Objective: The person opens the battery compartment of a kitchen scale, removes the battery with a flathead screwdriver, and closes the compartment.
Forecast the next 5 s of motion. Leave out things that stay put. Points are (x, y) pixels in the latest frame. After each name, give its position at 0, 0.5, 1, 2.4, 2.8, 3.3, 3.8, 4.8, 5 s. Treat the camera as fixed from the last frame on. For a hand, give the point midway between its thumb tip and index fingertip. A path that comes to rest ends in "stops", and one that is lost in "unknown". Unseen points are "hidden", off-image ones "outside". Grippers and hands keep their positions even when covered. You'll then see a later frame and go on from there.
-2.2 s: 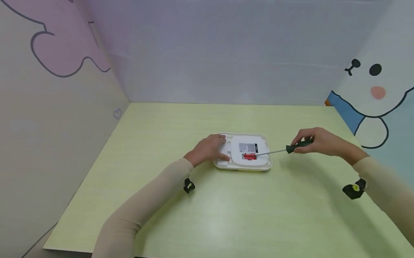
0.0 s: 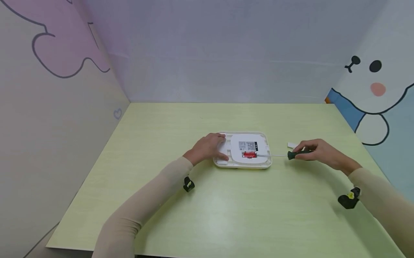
green-handled screwdriver: (289, 155) (292, 154) (290, 150) (294, 153) (297, 147) (317, 134) (329, 136) (327, 141) (329, 142)
right hand: (293, 155) (295, 153) (293, 149) (298, 153) (302, 148) (321, 137) (334, 139) (332, 139) (324, 134)

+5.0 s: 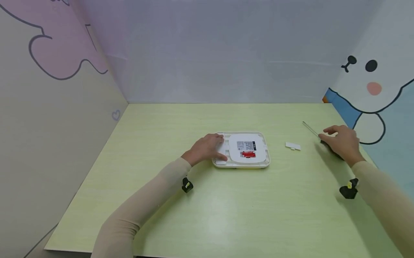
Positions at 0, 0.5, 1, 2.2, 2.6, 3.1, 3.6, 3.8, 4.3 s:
red battery: (248, 153) (248, 153) (248, 153) (248, 153) (249, 153) (250, 152) (261, 146) (268, 142) (285, 138)
right hand: (321, 133) (278, 139) (258, 151) (253, 152) (254, 153) (255, 152) (266, 146) (273, 143) (289, 139)

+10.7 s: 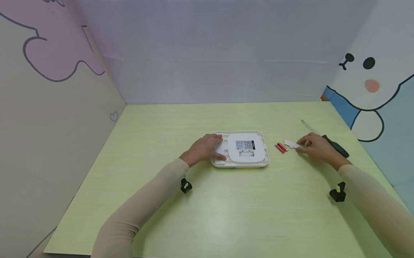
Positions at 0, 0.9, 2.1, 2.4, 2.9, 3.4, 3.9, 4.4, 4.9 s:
small white battery cover: (292, 144) (281, 137) (247, 153) stops
right hand: (296, 147) (284, 139) (252, 154) (251, 155) (251, 155) (249, 147) stops

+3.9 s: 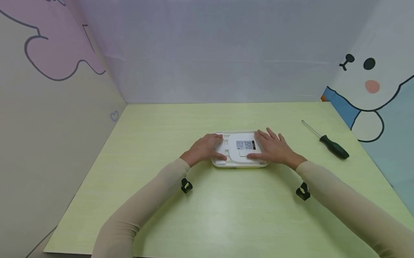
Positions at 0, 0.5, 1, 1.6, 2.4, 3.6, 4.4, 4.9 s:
white and yellow kitchen scale: (240, 150) (240, 150) (240, 150) (240, 150) (240, 149) (241, 148) (242, 144) (242, 141)
right hand: (250, 145) (250, 145) (250, 145) (266, 139) (265, 148) (267, 146) (270, 142) (273, 143)

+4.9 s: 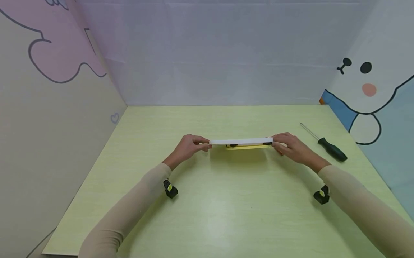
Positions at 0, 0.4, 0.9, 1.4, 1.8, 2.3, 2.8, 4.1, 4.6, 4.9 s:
white and yellow kitchen scale: (241, 143) (241, 141) (239, 139) (239, 137) (238, 136) (238, 135) (237, 133) (236, 141) (236, 145) (235, 147)
left hand: (210, 145) (211, 143) (210, 140) (210, 134) (209, 131) (209, 128) (209, 126) (210, 137) (210, 142) (210, 145)
right hand: (271, 145) (270, 141) (268, 138) (267, 137) (267, 135) (265, 133) (264, 132) (261, 140) (261, 144) (259, 145)

